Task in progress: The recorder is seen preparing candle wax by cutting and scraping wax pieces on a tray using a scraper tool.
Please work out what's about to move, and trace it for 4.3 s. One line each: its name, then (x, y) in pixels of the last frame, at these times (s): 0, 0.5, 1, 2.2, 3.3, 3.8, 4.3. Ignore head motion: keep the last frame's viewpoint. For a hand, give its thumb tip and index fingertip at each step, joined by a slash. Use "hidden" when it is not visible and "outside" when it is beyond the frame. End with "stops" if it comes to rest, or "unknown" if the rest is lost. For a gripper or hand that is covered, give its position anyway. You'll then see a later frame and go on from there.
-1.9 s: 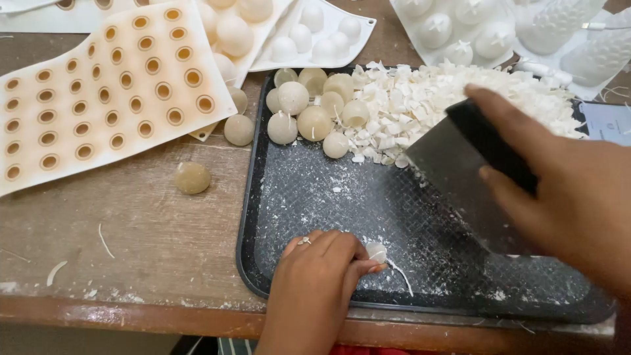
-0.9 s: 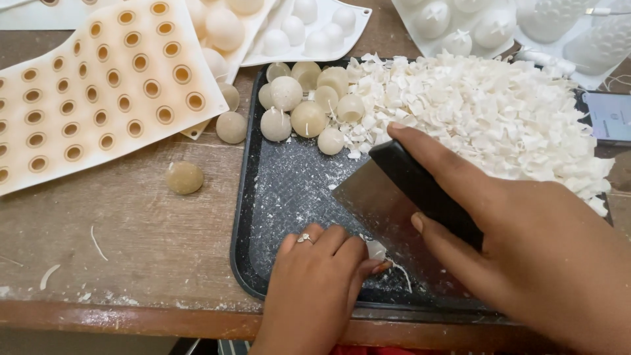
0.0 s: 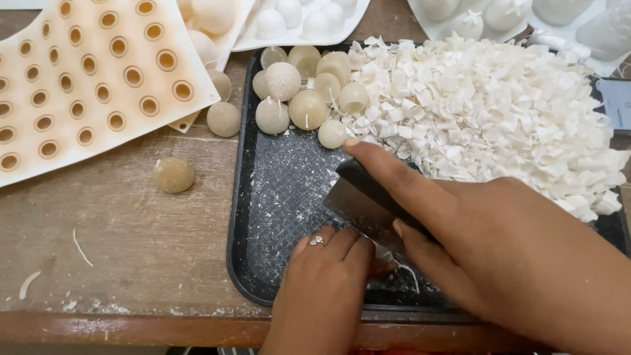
metal bench scraper with black handle: (383, 209) (442, 178) (510, 178) (520, 203) (414, 203) (402, 202) (436, 199)
white candle wick string: (411, 272) (416, 273) (413, 272) (412, 266) (408, 274) (411, 285) (412, 256)
left hand: (369, 265)/(367, 257) (389, 265)/(371, 266) (383, 264)/(367, 269) (378, 258)/(364, 259) (370, 270)/(370, 267) (378, 272)/(378, 271) (380, 264)/(365, 267)
right hand: (400, 242)/(363, 146) (458, 193)/(445, 96) (514, 153)/(537, 67) (534, 193)/(577, 77) (430, 225)/(426, 125) (404, 225)/(380, 128) (463, 211)/(470, 142)

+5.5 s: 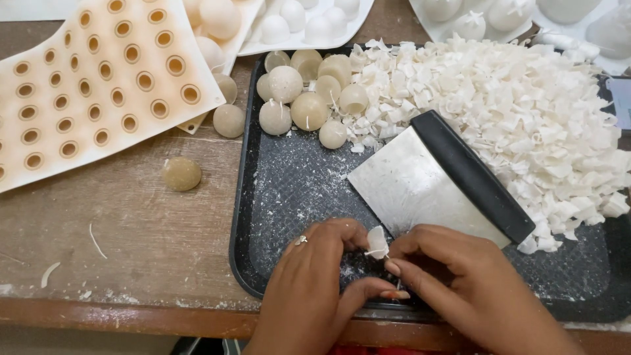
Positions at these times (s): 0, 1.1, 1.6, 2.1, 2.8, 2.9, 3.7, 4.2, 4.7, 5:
metal bench scraper with black handle: (439, 189) (439, 189) (439, 189) (439, 189) (442, 187) (442, 187) (431, 187) (422, 189) (408, 185) (402, 183)
small translucent white wax piece: (377, 242) (368, 258) (347, 258) (347, 251) (351, 253) (351, 252) (359, 234) (357, 233) (362, 238) (363, 239)
white candle wick string: (397, 280) (524, 200) hidden hidden hidden hidden hidden hidden hidden hidden
left hand: (386, 281)/(356, 240) (378, 277)/(371, 238) (357, 268)/(347, 252) (357, 260)/(343, 249) (355, 261)/(347, 246) (354, 260)/(346, 247) (366, 245)/(350, 239) (354, 240)/(339, 233) (356, 235)/(342, 242) (357, 234)/(344, 245)
right hand: (397, 273)/(398, 266) (560, 206)/(559, 196) unknown

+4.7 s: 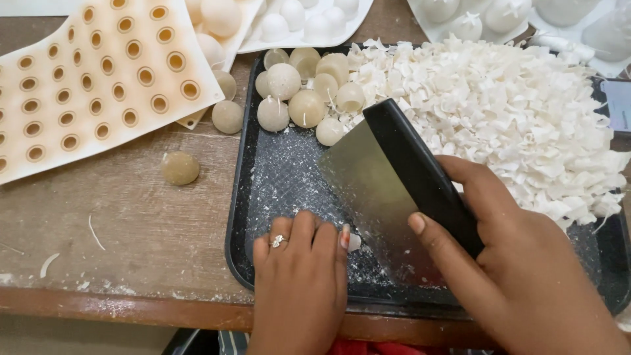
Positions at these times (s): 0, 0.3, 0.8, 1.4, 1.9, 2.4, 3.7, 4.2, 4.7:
metal bench scraper with black handle: (396, 189) (390, 188) (364, 185) (405, 177) (384, 184) (382, 183) (377, 185) (377, 186) (390, 184)
right hand: (419, 227)/(448, 174) (413, 225)/(439, 171) (390, 221)/(404, 170) (435, 210)/(469, 152) (417, 217)/(446, 159) (417, 214)/(447, 154) (425, 226)/(457, 160) (421, 223)/(451, 162) (434, 228)/(466, 161)

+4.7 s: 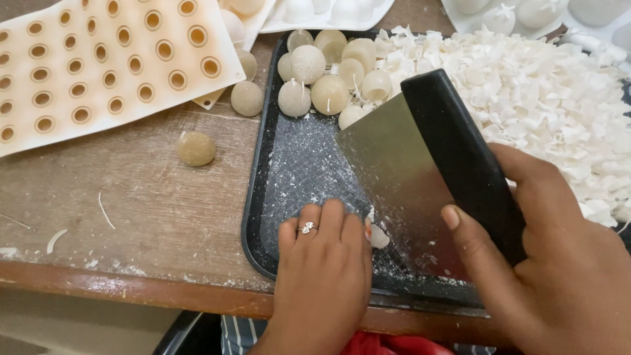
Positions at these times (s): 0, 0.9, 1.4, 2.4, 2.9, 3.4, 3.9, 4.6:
metal bench scraper with black handle: (429, 176) (425, 179) (416, 177) (482, 153) (491, 162) (434, 182) (406, 189) (408, 174)
small translucent white wax piece: (378, 236) (385, 232) stops
left hand: (369, 233)/(357, 239) (394, 249)/(367, 232) (380, 245)/(374, 241) (391, 245)/(373, 244) (396, 252)/(377, 237) (390, 250)/(382, 247) (370, 255)/(382, 246) (378, 253)/(384, 243)
right hand: (458, 224)/(493, 158) (455, 221)/(484, 164) (445, 220)/(473, 163) (505, 176)/(535, 129) (518, 186)/(547, 133) (459, 217)/(495, 167) (445, 237)/(475, 176) (435, 206)/(460, 155)

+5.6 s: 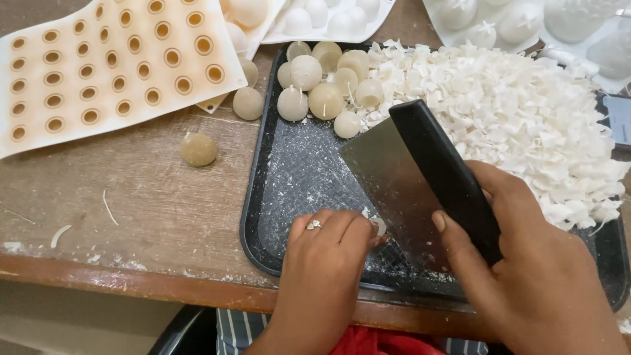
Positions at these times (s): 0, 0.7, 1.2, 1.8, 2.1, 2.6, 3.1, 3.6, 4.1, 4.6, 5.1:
metal bench scraper with black handle: (416, 185) (412, 184) (381, 176) (437, 185) (423, 187) (418, 185) (387, 177) (418, 162) (475, 160) (453, 177) (430, 188)
left hand: (371, 243)/(371, 239) (363, 248)/(378, 233) (368, 249)/(379, 230) (372, 244)/(375, 235) (371, 245)/(376, 237) (369, 246)/(375, 238) (368, 246)/(375, 239) (376, 240)/(373, 239) (390, 243)/(366, 243) (383, 248)/(368, 237) (367, 250)/(360, 240)
right hand: (446, 229)/(473, 174) (443, 229)/(469, 173) (414, 217)/(428, 167) (464, 214)/(499, 161) (453, 227)/(482, 174) (445, 226)/(475, 173) (418, 214)/(434, 164) (445, 183)/(471, 133) (500, 183)/(531, 136) (478, 204)/(505, 154) (451, 222)/(485, 172)

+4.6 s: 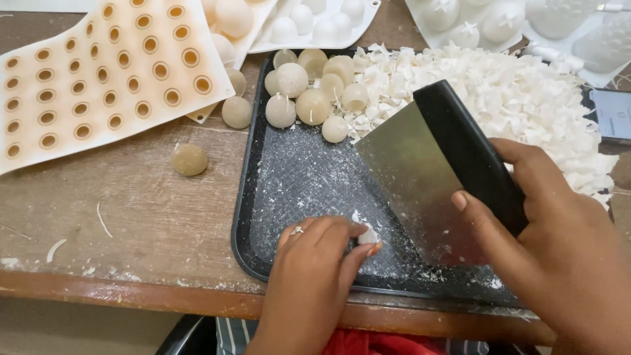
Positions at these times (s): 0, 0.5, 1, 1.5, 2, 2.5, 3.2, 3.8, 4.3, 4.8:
metal bench scraper with black handle: (439, 176) (416, 187) (404, 186) (395, 189) (404, 188) (384, 192) (485, 173) (408, 203) (499, 158) (569, 135)
left hand: (372, 249)/(357, 238) (357, 250)/(349, 242) (359, 255)/(352, 254) (359, 256)/(350, 257) (357, 255)/(351, 257) (350, 261)/(355, 253) (357, 254)/(347, 256) (358, 256)/(349, 256) (357, 252)/(347, 255) (365, 255)/(355, 252)
right hand: (464, 201)/(489, 151) (438, 221)/(469, 169) (428, 222)/(457, 171) (424, 223)/(445, 170) (429, 221)/(456, 165) (413, 231)/(434, 172) (495, 204)/(513, 154) (432, 226)/(435, 173) (527, 171)/(536, 146) (574, 174)/(608, 127)

